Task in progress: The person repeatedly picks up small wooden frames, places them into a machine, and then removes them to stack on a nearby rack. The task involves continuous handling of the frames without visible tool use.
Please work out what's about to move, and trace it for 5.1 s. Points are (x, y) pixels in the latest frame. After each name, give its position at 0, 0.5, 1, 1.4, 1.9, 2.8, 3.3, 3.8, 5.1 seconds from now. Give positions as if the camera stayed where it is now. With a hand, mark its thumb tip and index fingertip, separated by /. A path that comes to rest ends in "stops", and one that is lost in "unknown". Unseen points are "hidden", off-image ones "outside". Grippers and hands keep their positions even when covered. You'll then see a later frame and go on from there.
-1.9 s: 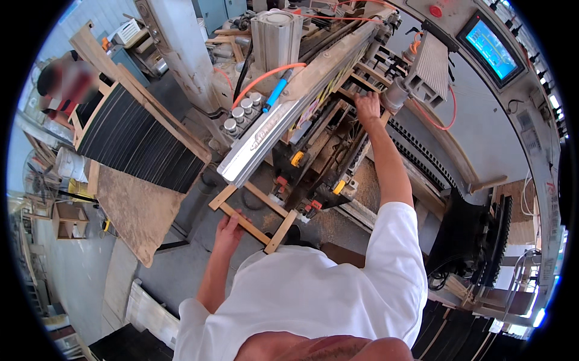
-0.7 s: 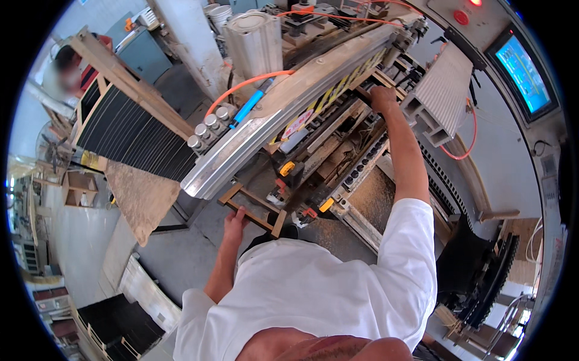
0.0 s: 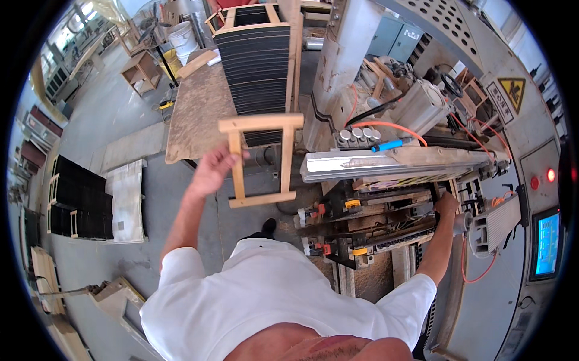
small wooden frame: (261, 161) (237, 13) (256, 13) stops
small wooden frame: (444, 194) (447, 204) (447, 204) (447, 204) (447, 204) (447, 204) (440, 203) (391, 226) (292, 210)
small wooden frame: hidden hidden hidden hidden hidden hidden (404, 322) (411, 227) (437, 206)
left hand: (237, 155)/(243, 148) (200, 11)/(208, 8) (223, 25)/(227, 22) (236, 30)/(230, 23) (222, 75)/(232, 66) (433, 202)/(426, 208) (432, 198)/(429, 199) (383, 219)/(385, 220) (276, 202)/(281, 203)
right hand: (435, 209)/(444, 201) (438, 196)/(442, 195) (355, 245)/(359, 244) (335, 261)/(339, 260) (308, 338)/(314, 343) unknown

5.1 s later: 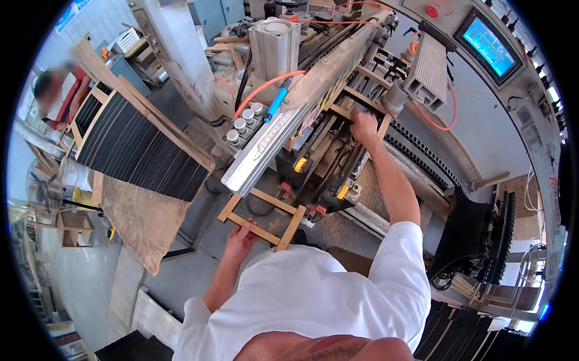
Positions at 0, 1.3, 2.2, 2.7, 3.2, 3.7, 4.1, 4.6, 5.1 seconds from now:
small wooden frame: (262, 218) (272, 213) (183, 220) (67, 139) (90, 101) stops
small wooden frame: (363, 99) (367, 85) (366, 83) (367, 89) (367, 89) (367, 89) (367, 89) (367, 89) (372, 94)
small wooden frame: hidden hidden hidden hidden hidden hidden outside (476, 353) (482, 314)
left hand: (246, 224)/(250, 221) (263, 217)/(264, 216) (175, 233)/(174, 226) (48, 162)/(52, 154) (65, 145)/(72, 137) (78, 154)/(71, 152) (230, 211)/(239, 200) (354, 132)/(355, 134) (355, 88)/(355, 97)
right hand: (355, 124)/(353, 118) (358, 93)/(357, 87) (361, 96)/(365, 85) (353, 97)/(354, 94) (324, 203)/(326, 200) (341, 251)/(347, 247) outside outside (447, 343)/(458, 338)

